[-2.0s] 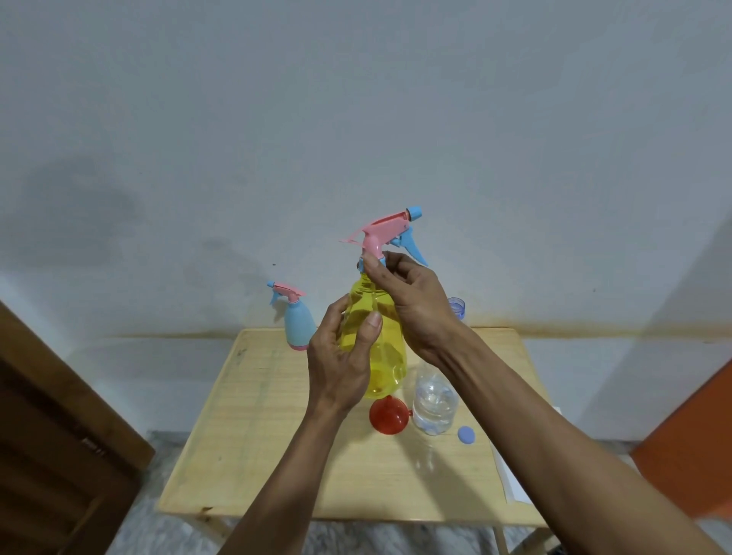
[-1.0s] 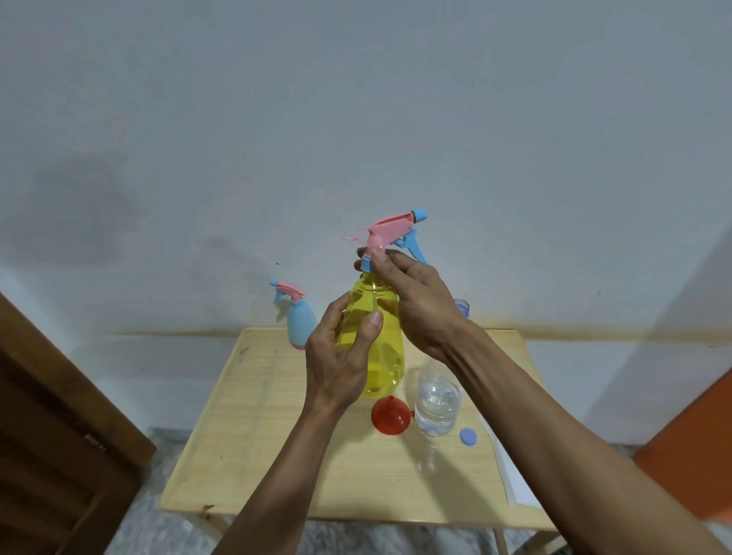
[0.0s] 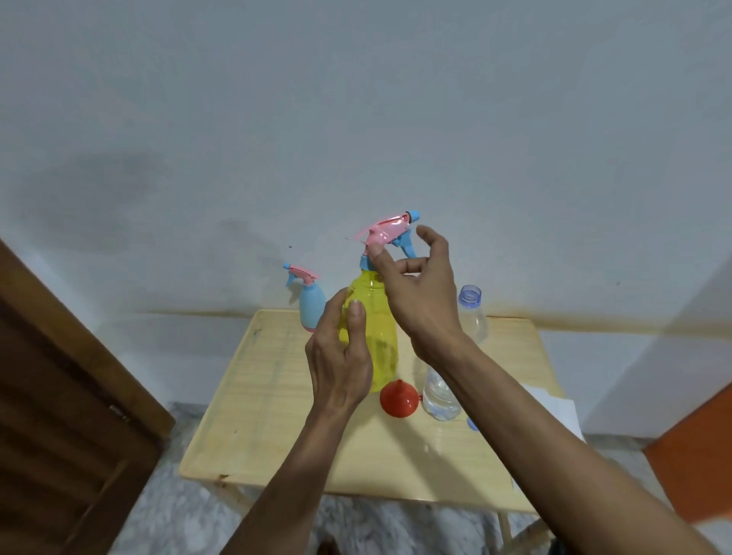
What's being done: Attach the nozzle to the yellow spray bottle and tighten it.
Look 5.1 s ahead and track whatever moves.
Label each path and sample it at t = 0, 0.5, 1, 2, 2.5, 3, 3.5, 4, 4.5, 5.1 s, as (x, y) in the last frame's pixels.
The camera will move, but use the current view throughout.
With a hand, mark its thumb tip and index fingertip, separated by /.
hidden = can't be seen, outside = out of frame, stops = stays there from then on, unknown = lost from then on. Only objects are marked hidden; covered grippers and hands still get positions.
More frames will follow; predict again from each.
yellow spray bottle: (373, 330) (365, 343) (335, 377) outside outside outside outside outside outside (338, 490)
pink and blue spray nozzle: (389, 231) (379, 249) (369, 287) outside outside outside outside (275, 538) outside (326, 410)
left hand: (351, 302)/(353, 288) (336, 324)/(340, 301) (304, 358)/(313, 343) outside outside outside outside/(177, 543) outside/(172, 523) outside/(231, 526) (339, 535)/(329, 448)
right hand: (378, 242)/(414, 229) (351, 255)/(386, 241) (345, 281)/(355, 279) outside outside outside outside (243, 537)/(276, 536) (302, 546)/outside (305, 395)/(299, 400)

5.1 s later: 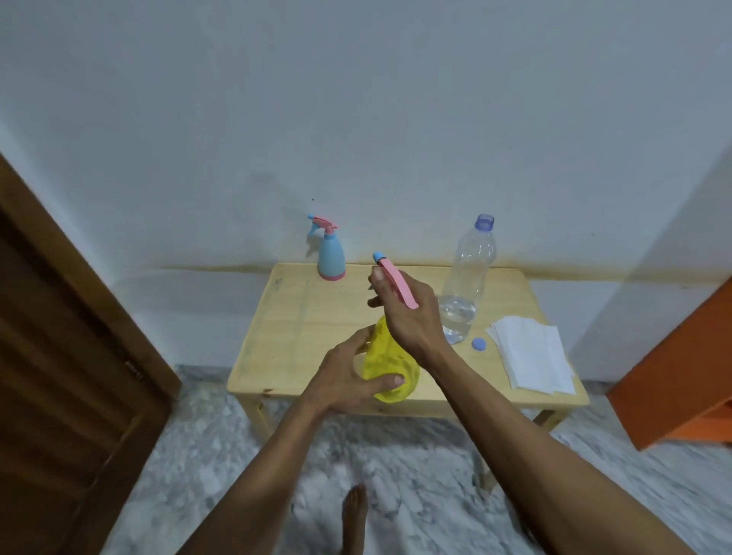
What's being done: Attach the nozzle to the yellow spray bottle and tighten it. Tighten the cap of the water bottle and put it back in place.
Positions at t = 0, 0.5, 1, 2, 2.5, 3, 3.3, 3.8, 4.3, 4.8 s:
yellow spray bottle: (390, 360) (368, 264) (376, 256) stops
pink and blue spray nozzle: (395, 280) (368, 209) (374, 212) (378, 216) stops
blue bottle cap: (478, 343) (478, 343) (478, 343) (478, 343) (478, 343) (478, 343) (478, 343) (479, 343) (516, 208) (481, 219)
left hand: (401, 377)/(381, 330) (381, 273)/(370, 242) (383, 259)/(374, 243) (384, 264)/(364, 247) (373, 275)/(353, 258) (431, 268)/(416, 263) (492, 258)/(452, 238) (492, 256)/(453, 239) (492, 259)/(456, 239) (494, 256)/(459, 235)
right hand: (379, 269)/(370, 278) (360, 226)/(371, 220) (373, 226)/(382, 217) (385, 236)/(395, 215) (396, 232)/(394, 214) (494, 285)/(492, 278) (490, 329)/(490, 325) (481, 339)/(481, 336) (519, 208)/(518, 202) (488, 218)/(476, 206)

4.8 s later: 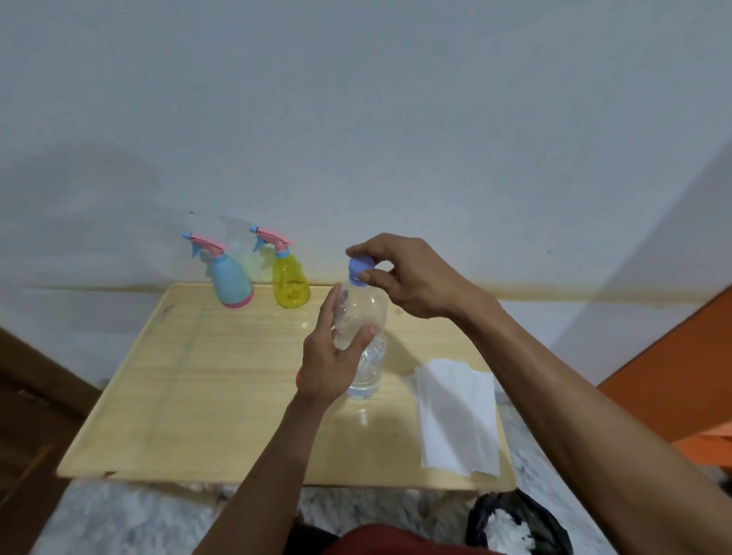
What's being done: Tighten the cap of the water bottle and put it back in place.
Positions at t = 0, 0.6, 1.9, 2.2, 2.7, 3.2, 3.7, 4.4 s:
clear plastic water bottle: (363, 326) (362, 328) (361, 327) (363, 326) (357, 328) (356, 319) (355, 324) (374, 308)
blue bottle cap: (361, 267) (362, 269) (361, 268) (364, 268) (362, 273) (361, 272) (360, 274) (394, 248)
red funnel: (299, 378) (299, 378) (299, 378) (299, 378) (299, 378) (319, 375) (304, 383) (308, 339)
left hand: (374, 323)/(338, 284) (375, 324)/(338, 285) (371, 323)/(336, 286) (374, 321)/(338, 286) (299, 341)/(278, 321) (319, 369)/(312, 359) (298, 373)/(296, 368) (298, 326)/(297, 320)
right hand: (362, 271)/(351, 249) (352, 277)/(358, 263) (348, 276)/(362, 268) (352, 273)/(354, 263) (353, 287)/(362, 256) (340, 302)/(370, 259) (325, 318)/(364, 259) (353, 291)/(397, 235)

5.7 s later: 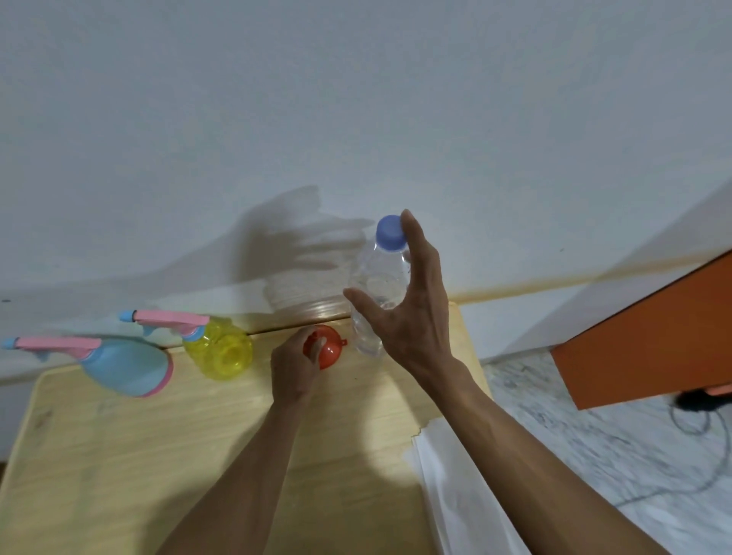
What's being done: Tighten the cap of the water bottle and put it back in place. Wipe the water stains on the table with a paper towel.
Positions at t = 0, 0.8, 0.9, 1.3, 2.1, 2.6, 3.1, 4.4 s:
white paper towel: hidden hidden hidden (479, 515) (482, 506) (501, 524) outside (337, 433)
left hand: (321, 341)/(317, 332) (324, 447)/(310, 414) (348, 482)/(336, 446) (436, 528)/(431, 492) (478, 474)/(477, 450) (497, 491)/(509, 475) (469, 526)/(500, 535) (337, 411)/(341, 388)
right hand: (350, 288)/(408, 217) (464, 451)/(491, 412) (499, 504)/(510, 474) outside/(525, 538) (498, 509)/(497, 508) (515, 518)/(508, 515) outside (367, 439)/(369, 418)

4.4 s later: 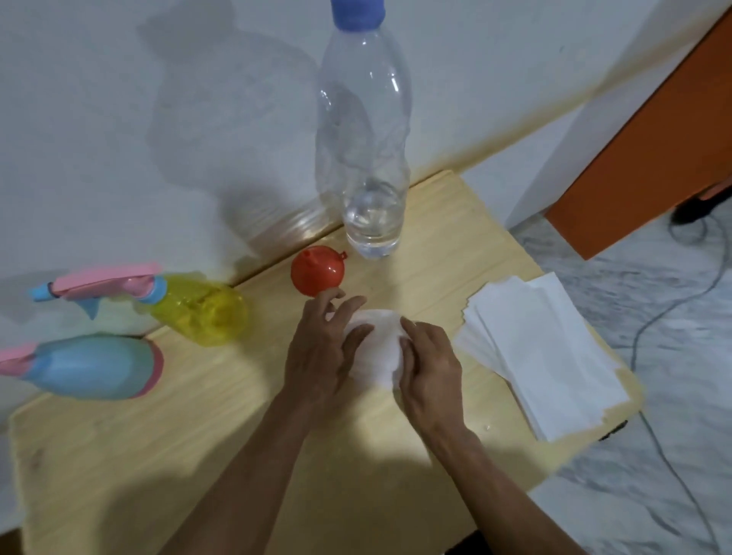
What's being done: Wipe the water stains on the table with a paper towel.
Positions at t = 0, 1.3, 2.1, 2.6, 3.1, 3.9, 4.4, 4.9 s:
white paper towel: (375, 347) (358, 351) (275, 384) (194, 427) (138, 498) (238, 478) (322, 430) (409, 403)
left hand: (366, 323)/(360, 300) (344, 357)/(348, 318) (261, 393)/(262, 360) (179, 438)/(177, 403) (129, 521)/(109, 489) (251, 498)/(220, 490) (337, 454)/(303, 443) (411, 427)/(388, 397)
right hand: (409, 340)/(404, 320) (366, 360)/(390, 326) (281, 394)/(296, 352) (207, 437)/(200, 389) (165, 493)/(129, 461) (255, 465)/(218, 452) (339, 423)/(306, 403) (429, 411)/(410, 373)

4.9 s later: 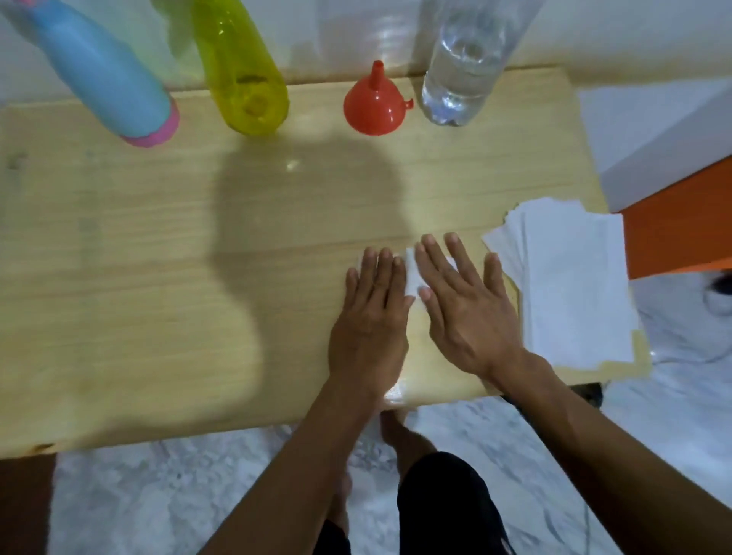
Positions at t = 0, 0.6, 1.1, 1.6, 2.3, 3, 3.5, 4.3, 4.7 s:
white paper towel: (412, 272) (323, 322) (192, 318) (85, 361) (202, 400) (445, 387) (511, 411) outside outside
left hand: (404, 293)/(393, 260) (299, 330)/(313, 294) (162, 333)/(183, 296) (56, 393)/(68, 346) (189, 431)/(175, 388) (430, 411)/(411, 367) (503, 440)/(465, 397) outside outside
right hand: (429, 286)/(425, 248) (322, 342)/(353, 303) (193, 335)/(218, 289) (108, 375)/(107, 327) (232, 400)/(206, 368) (478, 403)/(462, 355) (558, 422)/(538, 397) outside outside

